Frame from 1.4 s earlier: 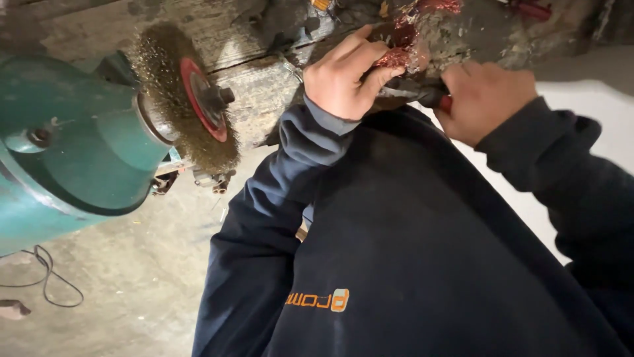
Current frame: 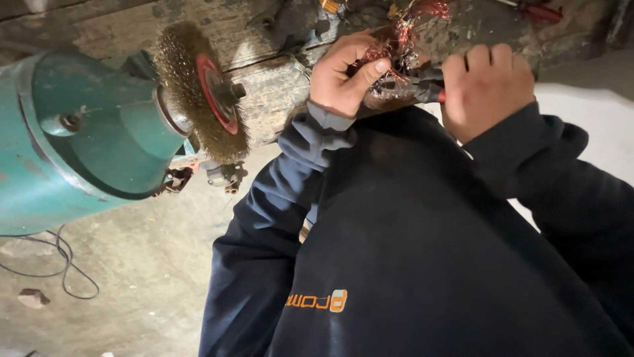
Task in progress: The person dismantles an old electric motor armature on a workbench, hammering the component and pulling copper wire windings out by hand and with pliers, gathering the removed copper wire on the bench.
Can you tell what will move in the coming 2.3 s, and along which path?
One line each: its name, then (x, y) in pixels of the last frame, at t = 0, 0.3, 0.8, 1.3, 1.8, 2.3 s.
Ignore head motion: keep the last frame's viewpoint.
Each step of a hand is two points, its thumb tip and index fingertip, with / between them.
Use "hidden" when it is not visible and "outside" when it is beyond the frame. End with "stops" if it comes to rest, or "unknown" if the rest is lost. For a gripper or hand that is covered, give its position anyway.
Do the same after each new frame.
red-handled pliers: (428, 91) (441, 104) (469, 111) (479, 94) (452, 110) (523, 66)
motor core with copper windings: (394, 73) (405, 73) (427, 75) (406, 85) (395, 91) (414, 92)
left hand: (387, 65)/(381, 57) (390, 72)/(387, 65) (399, 92)/(407, 84) (345, 99)/(308, 56) (370, 108)/(369, 67) (421, 151)/(434, 138)
right hand: (458, 88)/(464, 80) (441, 111)/(447, 96) (455, 129)/(458, 104) (465, 117)/(465, 108) (441, 131)/(444, 112) (496, 99)/(492, 96)

